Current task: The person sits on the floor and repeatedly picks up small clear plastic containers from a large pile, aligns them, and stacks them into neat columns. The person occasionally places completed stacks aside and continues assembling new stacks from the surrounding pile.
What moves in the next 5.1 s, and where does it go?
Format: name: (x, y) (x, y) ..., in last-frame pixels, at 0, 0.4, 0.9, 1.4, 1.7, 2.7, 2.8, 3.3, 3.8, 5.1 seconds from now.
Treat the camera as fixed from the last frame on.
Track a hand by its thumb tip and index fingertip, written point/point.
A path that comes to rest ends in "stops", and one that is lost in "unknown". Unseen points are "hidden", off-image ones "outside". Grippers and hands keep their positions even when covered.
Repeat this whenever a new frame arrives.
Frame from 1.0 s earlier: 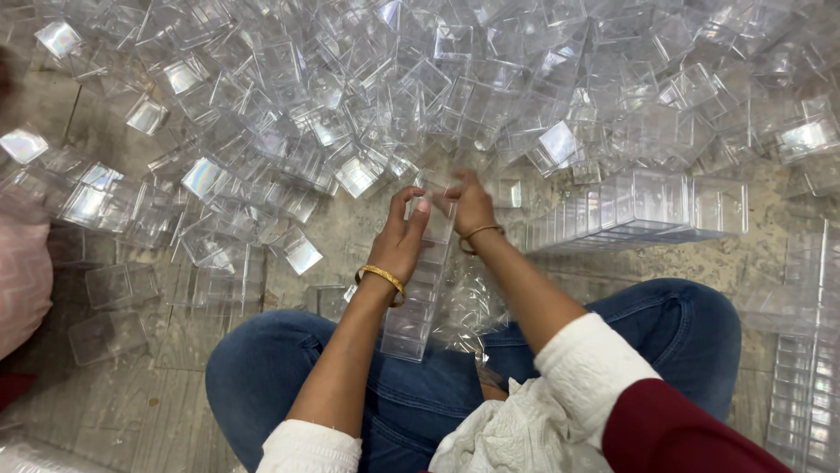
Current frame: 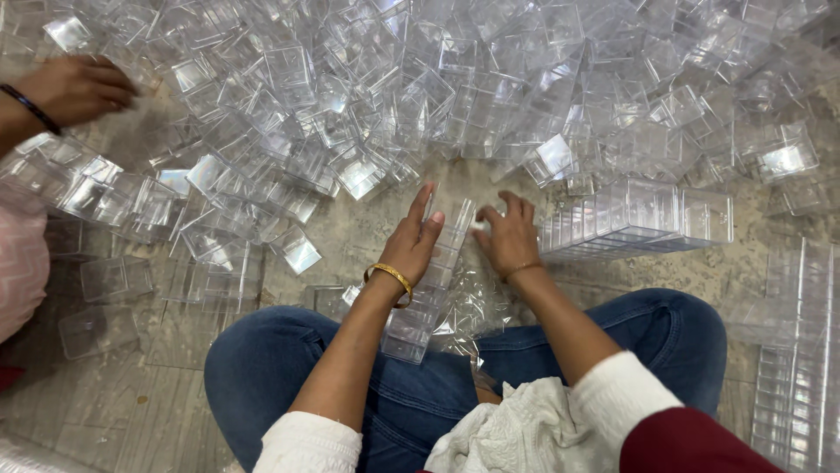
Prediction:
long stack of clear plastic containers: (428, 280) (431, 281) (438, 269) (437, 271) (451, 269) (518, 355) (512, 356) (510, 346) (518, 372) (696, 320)
small clear plastic container: (505, 205) (473, 177) (472, 190) hidden hidden hidden hidden hidden hidden hidden
left hand: (440, 215)/(427, 183) (444, 216)/(434, 182) (447, 220)/(443, 185) (441, 216)/(441, 183) (455, 227)/(456, 199) (464, 327)/(484, 323) (461, 327)/(478, 316) (479, 346)/(500, 310) (498, 320)/(517, 328) (452, 319)/(452, 293)
right hand: (473, 226)/(477, 212) (496, 168)/(490, 163) (498, 190)/(492, 162) (504, 158)/(538, 116) (502, 162)/(499, 159) (632, 358)/(647, 299) (618, 361)/(629, 307) (573, 349)/(599, 307) (559, 352)/(589, 306) (576, 341)/(578, 334)

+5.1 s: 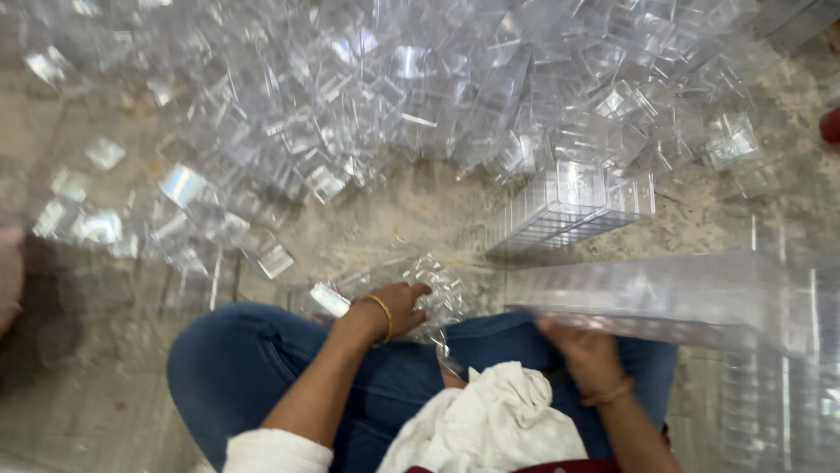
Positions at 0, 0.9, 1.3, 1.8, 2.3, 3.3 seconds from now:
long stack of clear plastic containers: (656, 300) (598, 219) (597, 215) (596, 217) (585, 216) (673, 217)
pair of clear container columns: (571, 210) (571, 210) (575, 209) (575, 209) (573, 209) (634, 208)
left hand: (426, 314)/(427, 290) (454, 272)/(450, 230) (504, 257)/(479, 204) (486, 260)/(476, 208) (474, 259)/(469, 211) (525, 262)/(523, 210)
right hand: (546, 328)/(550, 322) (551, 254)/(548, 243) (550, 250)/(555, 239) (551, 243)/(543, 232) (578, 231)/(576, 216) (664, 296)/(688, 294)

